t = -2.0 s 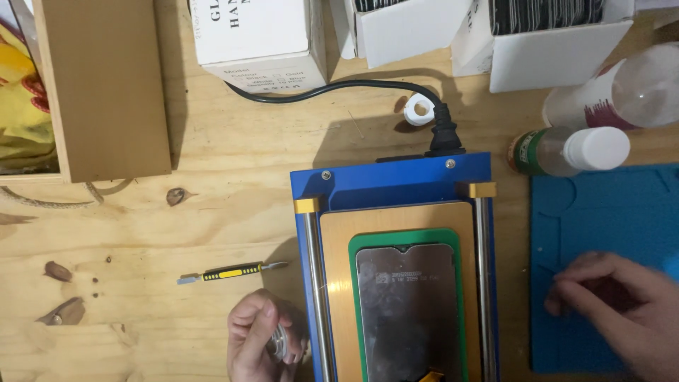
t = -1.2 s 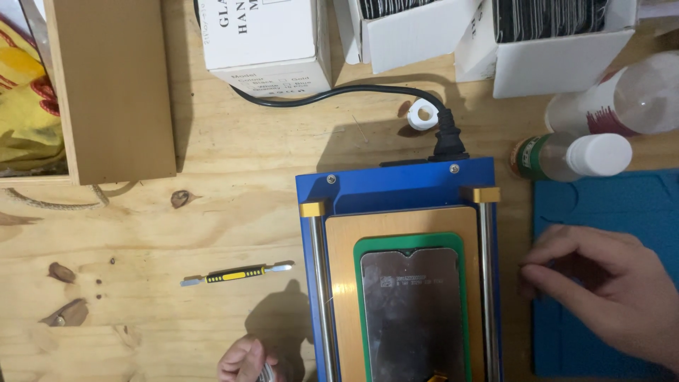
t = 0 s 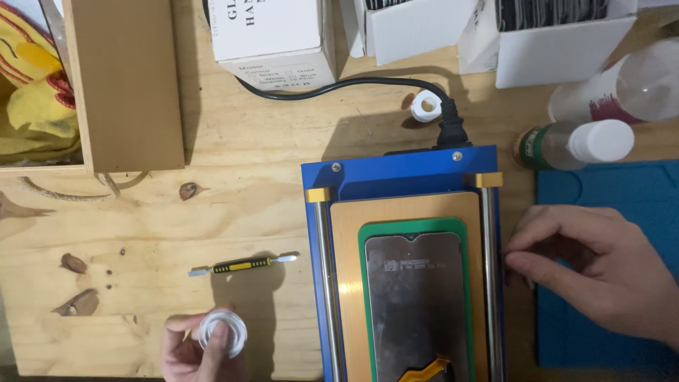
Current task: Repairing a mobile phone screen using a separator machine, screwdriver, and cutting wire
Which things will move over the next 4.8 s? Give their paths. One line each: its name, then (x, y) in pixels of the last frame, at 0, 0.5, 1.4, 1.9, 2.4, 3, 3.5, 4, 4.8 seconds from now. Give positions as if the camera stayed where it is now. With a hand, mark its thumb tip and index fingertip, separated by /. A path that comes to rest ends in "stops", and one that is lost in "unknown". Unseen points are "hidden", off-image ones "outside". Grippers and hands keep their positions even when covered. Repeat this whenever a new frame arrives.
small white spool of cutting wire: (223, 332) (238, 312) (269, 314) (276, 313) (282, 294) (294, 304) (297, 314) (288, 334) (288, 373)
thin metal rod: (529, 281) (532, 284) hidden hidden (563, 333) (563, 340) (585, 315) (568, 292) (533, 279)
left hand: (222, 325)/(205, 323) (222, 312)/(211, 309) (279, 324)/(283, 304) (287, 309)/(286, 292) (299, 300)/(301, 284) (291, 278)/(311, 289) (298, 282)/(310, 298) (284, 304)/(299, 317) (277, 344)/(297, 355)
right hand: (512, 259)/(512, 258) (513, 259)/(513, 264) (527, 282)/(524, 290) (546, 292)/(538, 297) (554, 305)/(543, 309) (561, 313)/(548, 316) (581, 287)/(569, 278) (560, 265)/(546, 251) (514, 251)/(511, 250)

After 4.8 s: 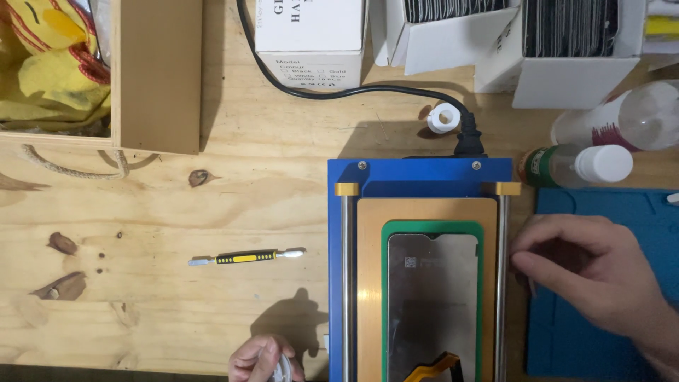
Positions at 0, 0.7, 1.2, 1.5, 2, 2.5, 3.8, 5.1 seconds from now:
small white spool of cutting wire: (281, 370) (234, 326) (258, 310) (281, 304) (291, 301) (289, 293) (298, 280) (294, 294)
thin metal rod: (532, 286) (527, 298) (532, 311) (536, 320) (546, 326) (570, 325) hidden hidden
left hand: (272, 341)/(291, 354) (216, 310)/(233, 301) (249, 289)/(256, 281) (271, 288)/(279, 283) (287, 282)/(293, 281) (309, 286)/(301, 265) (305, 265)/(315, 259) (302, 277)/(310, 269)
right hand: (516, 259)/(513, 258) (507, 266)/(504, 272) (519, 281)/(513, 283) (524, 288)/(517, 291) (535, 300)/(528, 299) (560, 299)/(553, 299) (585, 293)/(581, 296) (577, 286)/(577, 289)

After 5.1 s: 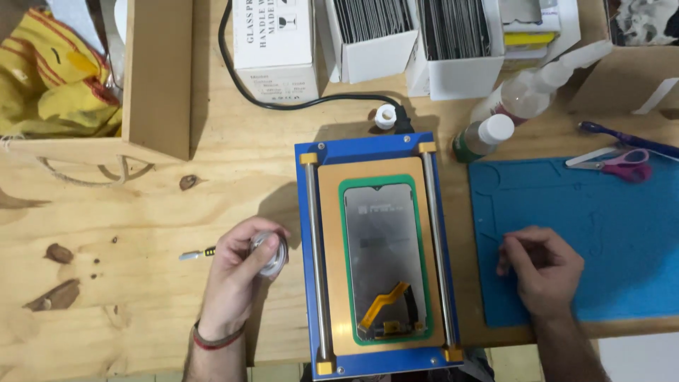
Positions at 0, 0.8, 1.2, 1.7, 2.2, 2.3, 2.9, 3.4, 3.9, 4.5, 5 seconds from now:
small white spool of cutting wire: (269, 255) (274, 256) (274, 252) (274, 241) (271, 251) (270, 257) (249, 303) (235, 304) (222, 305) (266, 249) (281, 239)
thin metal rod: hidden hidden hidden hidden hidden (527, 260) (498, 239) (473, 225) (485, 243) (510, 296) hidden
left hand: (276, 238)/(282, 234) (280, 241)/(287, 238) (281, 239)/(284, 236) (280, 227)/(288, 229) (279, 233)/(289, 248) (277, 237)/(288, 251) (250, 281)/(263, 292) (255, 338)/(261, 334) (205, 289)/(223, 291) (263, 234)/(274, 243) (284, 219)/(292, 235)
right hand: (509, 238)/(510, 241) (502, 241)/(504, 241) (507, 243)/(508, 248) (511, 249)/(508, 243) (522, 236)/(520, 236) (521, 233)/(518, 233) (488, 217)/(481, 218) (449, 206)/(457, 212) (461, 223)/(463, 234) (493, 273)/(490, 279) (511, 294)/(510, 302)

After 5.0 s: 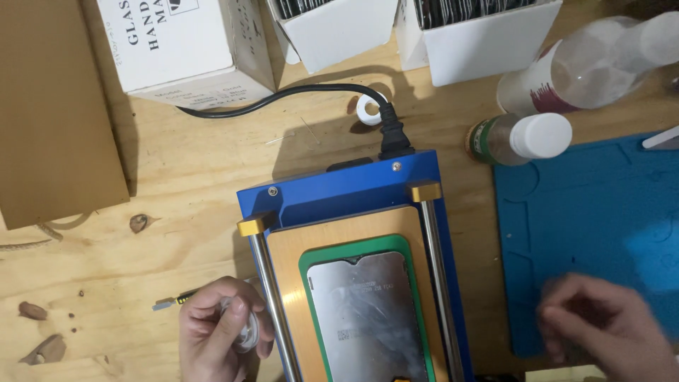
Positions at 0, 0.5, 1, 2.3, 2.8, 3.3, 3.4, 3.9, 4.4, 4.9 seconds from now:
small white spool of cutting wire: (243, 326) (244, 327) (236, 330) (224, 378) (217, 372) (223, 345) (228, 338) (241, 338) (250, 354) outside
thin metal rod: hidden hidden hidden (555, 308) (544, 320) (535, 330) (539, 326) (559, 310) (576, 297) (548, 282)
left hand: (241, 300)/(259, 309) (242, 305)/(258, 312) (245, 316)/(257, 317) (214, 350)/(232, 362) (201, 338)/(219, 360) (212, 315)/(232, 325) (217, 308)/(237, 319) (237, 305)/(256, 319) (249, 325)/(267, 339) (254, 361)/(272, 374)

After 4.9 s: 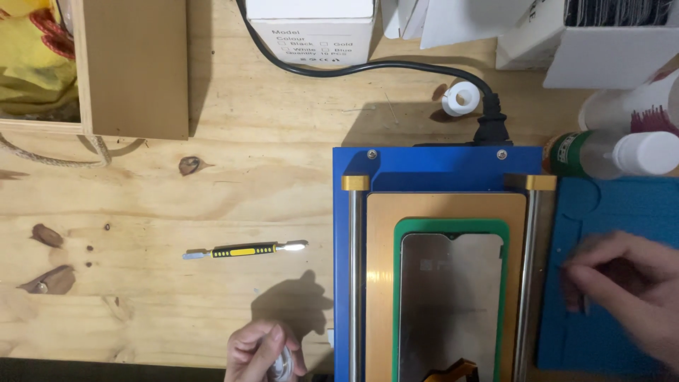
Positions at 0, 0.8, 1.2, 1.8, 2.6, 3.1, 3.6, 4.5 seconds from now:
small white spool of cutting wire: (281, 365) (247, 341) (255, 335) (274, 316) (287, 295) (281, 284) (277, 298) (249, 362)
thin metal rod: (586, 303) (567, 324) (572, 346) (575, 362) hidden hidden hidden hidden
left hand: (280, 331)/(294, 348) (232, 315)/(259, 322) (242, 304)/(265, 314) (265, 281)/(287, 298) (284, 277)/(296, 267) (284, 264)/(292, 264) (281, 270)/(293, 284) (250, 328)/(266, 341)
right hand: (576, 272)/(566, 271) (537, 289)/(537, 298) (543, 311)/(540, 321) (556, 333)/(545, 335) (552, 357)/(546, 359) outside (570, 296)/(576, 276) (571, 274)/(579, 264)

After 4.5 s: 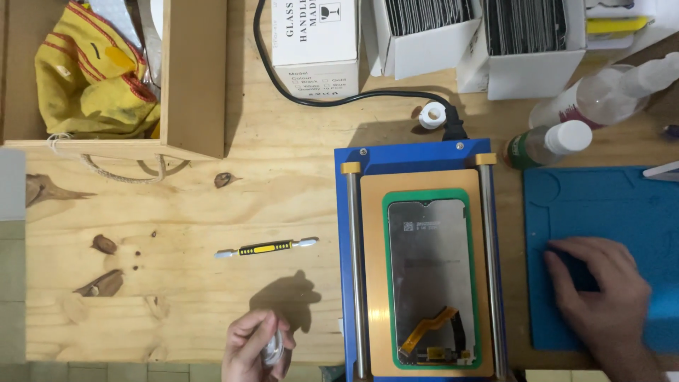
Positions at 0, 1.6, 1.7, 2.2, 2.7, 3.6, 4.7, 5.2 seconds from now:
small white spool of cutting wire: (272, 347) hidden hidden (451, 86) (551, 100) outside outside outside
thin metal rod: hidden (582, 255) (595, 263) (606, 262) stops
pink-handled scissors: outside outside outside (674, 167) outside outside outside outside
right hand: (551, 255)/(555, 244) (594, 260)/(590, 268) (620, 260)/(616, 261) outside unknown

